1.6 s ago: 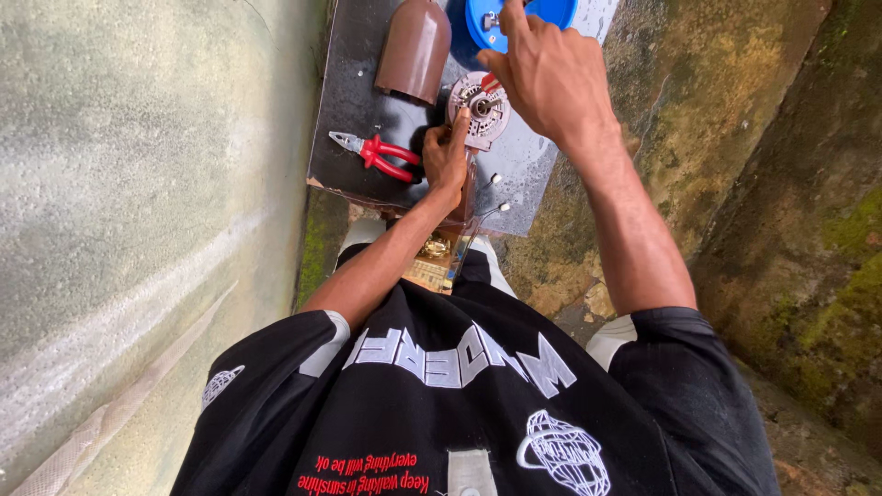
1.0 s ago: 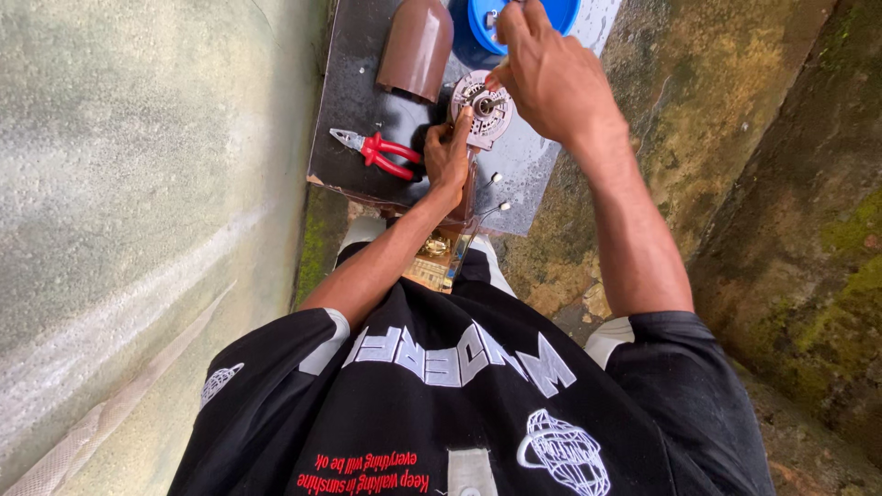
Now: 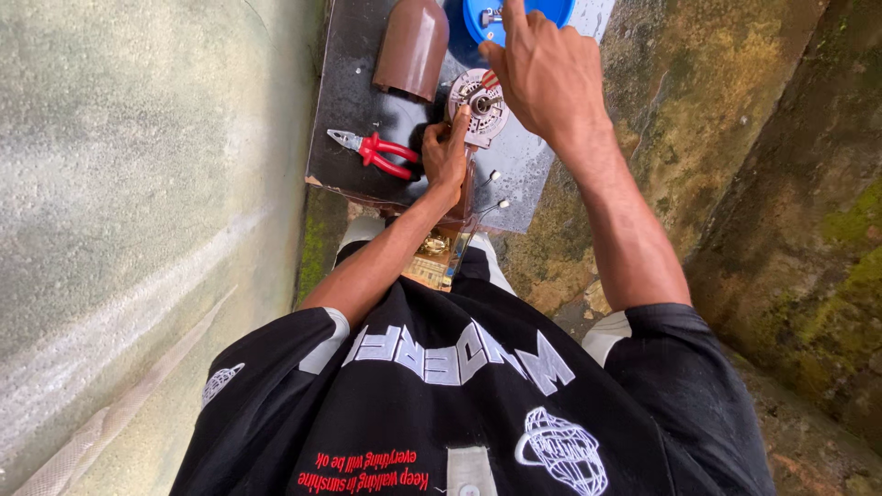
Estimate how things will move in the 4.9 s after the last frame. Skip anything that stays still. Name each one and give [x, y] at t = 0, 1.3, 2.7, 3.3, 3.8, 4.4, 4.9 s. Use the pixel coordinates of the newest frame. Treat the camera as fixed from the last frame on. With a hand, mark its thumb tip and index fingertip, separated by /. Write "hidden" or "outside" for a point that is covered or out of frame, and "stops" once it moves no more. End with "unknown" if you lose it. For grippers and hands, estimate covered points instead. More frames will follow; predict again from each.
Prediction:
right hand: [494, 54]/[520, 5] [482, 72]/[511, 11] [476, 84]/[499, 36] [489, 78]/[522, 68] [505, 78]/[531, 67] [505, 76]/[530, 68] [500, 79]/[524, 71]

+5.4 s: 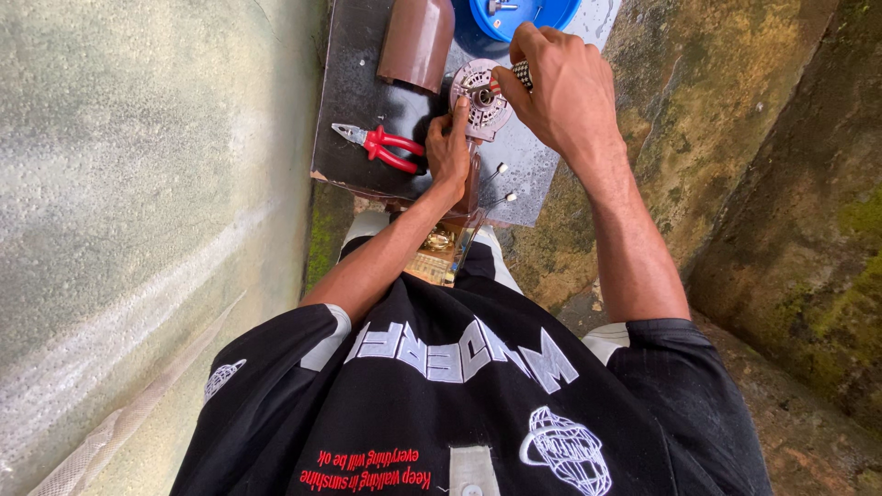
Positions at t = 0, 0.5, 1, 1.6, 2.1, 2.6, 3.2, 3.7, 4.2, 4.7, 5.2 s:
left hand: [462, 103]/[458, 117] [479, 113]/[461, 117] [485, 116]/[458, 120] [487, 118]/[458, 122] [481, 115]/[458, 120] [482, 115]/[458, 121] [479, 112]/[459, 117] [483, 113]/[451, 118] [479, 111]/[449, 94] stops
right hand: [497, 71]/[524, 60] [518, 48]/[537, 45] [510, 52]/[537, 2] [524, 42]/[555, 13] [513, 81]/[533, 66] [526, 57]/[557, 41] [516, 61]/[539, 32] [532, 68]/[531, 51] [529, 65]/[529, 49] [506, 79]/[514, 62] [503, 69]/[532, 47]

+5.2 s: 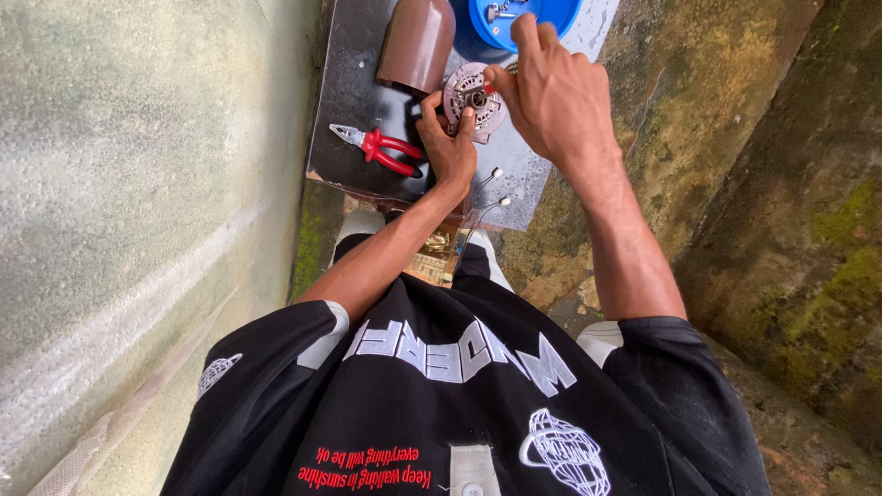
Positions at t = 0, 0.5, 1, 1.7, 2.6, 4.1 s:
right hand: [503, 75]/[533, 54] [487, 62]/[494, 38] [494, 59]/[521, 20] [490, 60]/[519, 27] [516, 85]/[530, 60] [507, 83]/[523, 55]

